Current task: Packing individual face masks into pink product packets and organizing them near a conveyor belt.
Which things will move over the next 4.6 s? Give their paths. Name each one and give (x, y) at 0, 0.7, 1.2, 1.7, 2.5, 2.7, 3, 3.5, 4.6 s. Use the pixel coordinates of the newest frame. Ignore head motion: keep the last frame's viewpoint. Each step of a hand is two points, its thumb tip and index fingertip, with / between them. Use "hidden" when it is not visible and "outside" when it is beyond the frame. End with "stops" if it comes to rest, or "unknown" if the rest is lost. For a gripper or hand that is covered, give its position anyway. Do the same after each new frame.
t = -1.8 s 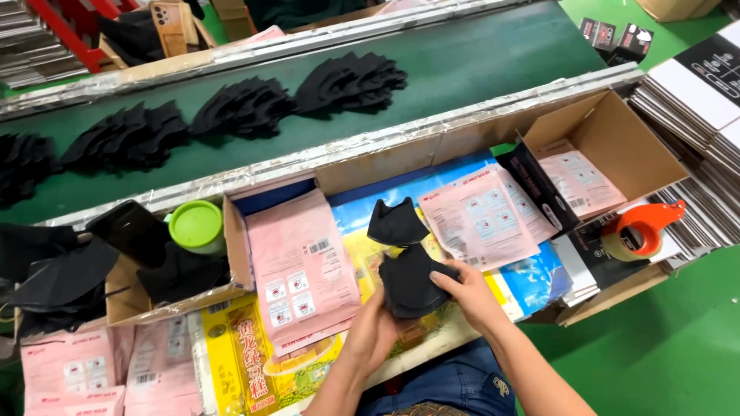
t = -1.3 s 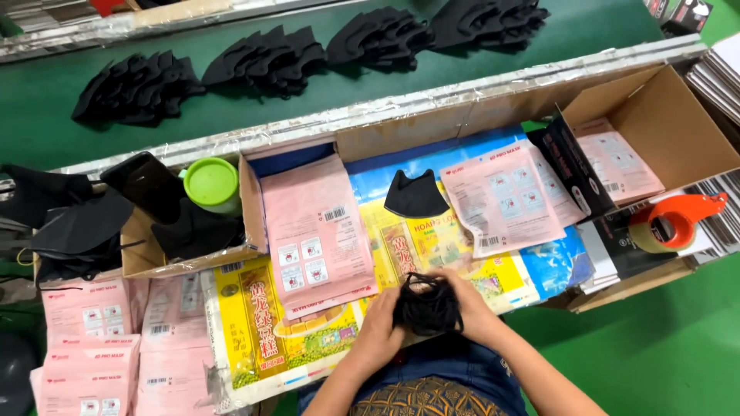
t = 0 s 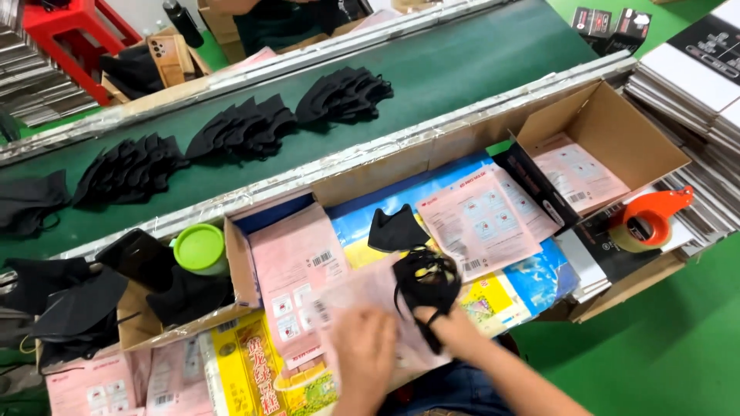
stack of black face masks: (345, 96) (345, 96) (345, 96) (345, 96) (417, 320) (413, 344) (420, 336) (411, 336) (412, 339)
pink mask packet: (372, 324) (416, 333) (429, 235) (487, 218) (484, 211) stops
left hand: (389, 324)/(382, 315) (406, 307)/(400, 308) (391, 234)/(389, 241) (387, 126)/(359, 97) (411, 297)/(412, 279) (403, 329)/(402, 306) (367, 344)/(378, 322) (392, 361)/(392, 323) (393, 360)/(383, 326)
right hand: (418, 308)/(415, 292) (425, 312)/(421, 298) (474, 275)/(476, 228) (494, 221)/(512, 187) (466, 301)/(450, 265) (432, 335)/(421, 318) (438, 329)/(427, 318) (431, 344)/(426, 314) (426, 355)/(423, 320)

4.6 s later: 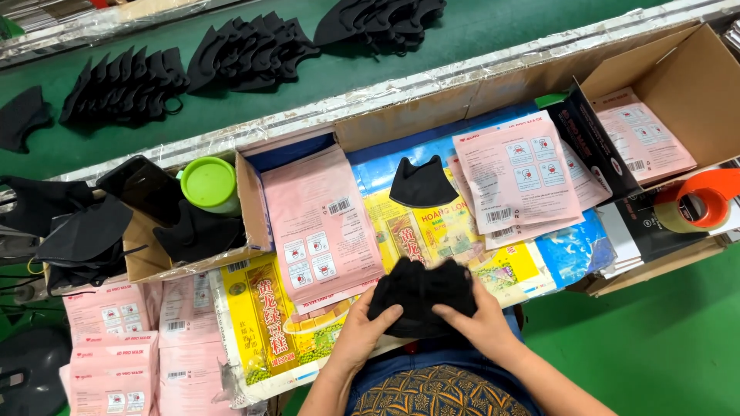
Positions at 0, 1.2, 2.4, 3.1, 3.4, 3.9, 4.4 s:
stack of black face masks: (423, 298) (401, 292) (410, 290) (417, 288) (424, 278) (432, 296) (516, 316)
left hand: (403, 318)/(396, 283) (391, 302)/(395, 285) (394, 315)/(395, 297) (405, 317)/(403, 289) (423, 356)/(413, 299) (416, 325)/(397, 272) (413, 335)/(385, 270)
right hand: (438, 318)/(439, 284) (437, 304)/(432, 279) (442, 299)/(432, 287) (446, 299)/(439, 278) (431, 328)/(442, 280) (438, 322)/(440, 264) (480, 284)/(478, 247)

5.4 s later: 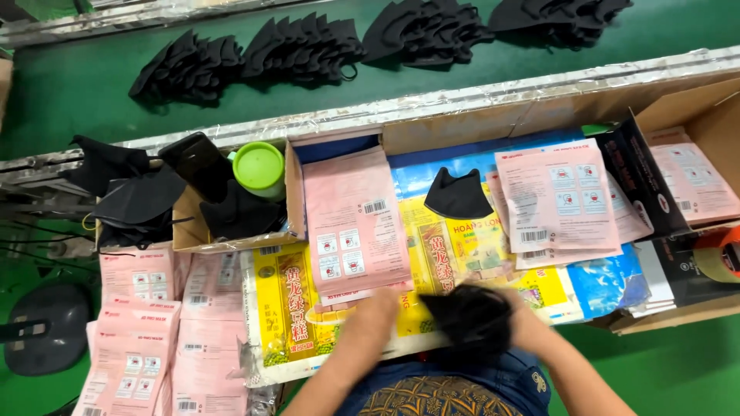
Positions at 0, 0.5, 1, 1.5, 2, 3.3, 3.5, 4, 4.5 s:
stack of black face masks: (471, 322) (461, 290) (468, 273) (458, 280) (483, 282) hidden hidden hidden hidden
stack of black face masks: (428, 32) (428, 32) (428, 32) (428, 32) (428, 32) (428, 32) (428, 32) (438, 21) (463, 280)
pink mask packet: (355, 224) (357, 224) (382, 262) (386, 245) (444, 335) (485, 267) (537, 229) (570, 195) (565, 196)
left hand: (391, 320)/(400, 303) (364, 284)/(364, 274) (421, 283)/(421, 242) (406, 279)/(417, 246) (437, 296)/(420, 254) (437, 229)/(437, 226) (460, 167)/(452, 154) (467, 53)/outside (462, 256)/(469, 247)
right hand: (479, 320)/(472, 291) (456, 301)/(449, 284) (452, 289)/(453, 271) (455, 298)/(449, 279) (475, 310)/(468, 290) (548, 263)/(555, 240) (560, 218)/(583, 178) (597, 216)/(631, 175) (528, 274)/(522, 243)

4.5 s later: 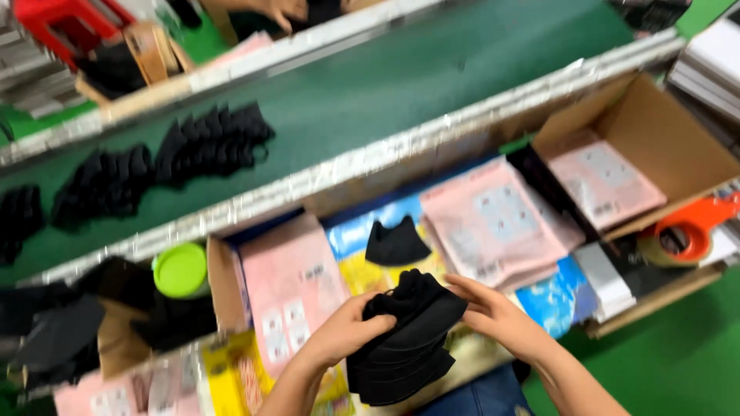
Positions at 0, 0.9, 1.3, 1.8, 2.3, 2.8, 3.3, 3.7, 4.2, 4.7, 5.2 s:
stack of black face masks: (404, 337) (396, 373) (386, 377) (385, 379) (383, 378) (416, 339) (376, 352) (380, 355) (383, 360) (426, 339) (410, 374)
left hand: (392, 317)/(401, 303) (386, 405)/(380, 359) (383, 397)/(373, 355) (379, 393)/(367, 351) (376, 388)/(357, 344) (383, 395)/(350, 348) (377, 380)/(383, 354) (382, 390)/(392, 369) (391, 398)/(390, 371) outside/(396, 380) (409, 401)/(365, 343)
right hand: (465, 315)/(456, 282) (412, 388)/(412, 356) (410, 404)/(396, 361) (411, 408)/(388, 379) (422, 409)/(403, 392) (425, 383)/(418, 355) outside/(389, 358) (398, 415)/(401, 359) outside/(409, 360) (435, 386)/(429, 354) (416, 400)/(421, 328)

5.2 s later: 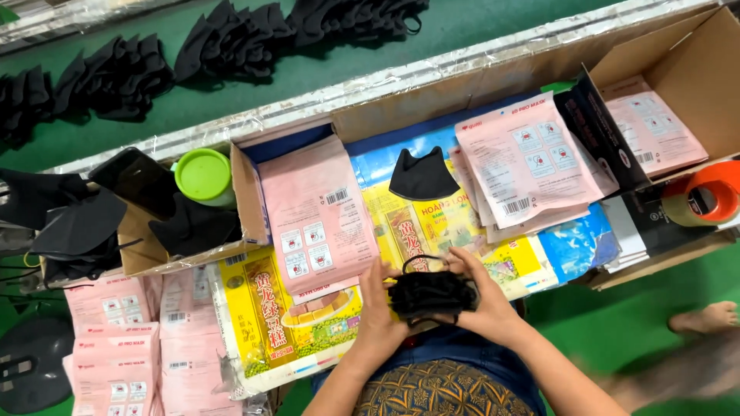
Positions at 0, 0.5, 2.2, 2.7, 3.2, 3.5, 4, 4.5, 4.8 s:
stack of black face masks: (430, 294) (418, 283) hidden (433, 230) (453, 266) (447, 292) hidden hidden hidden
pink mask packet: (318, 215) (318, 215) (331, 189) (351, 211) (416, 316) (436, 316) (439, 296) (442, 252) (527, 164)
left hand: (427, 316)/(391, 258) (419, 313)/(407, 273) (348, 252)/(335, 244) (377, 251)/(375, 240) (383, 262)/(364, 247) (426, 289)/(426, 273) (424, 272)/(423, 268) (407, 221)/(404, 216) (483, 171)/(471, 160)
right hand: (435, 316)/(446, 252) (461, 292)/(461, 258) unknown

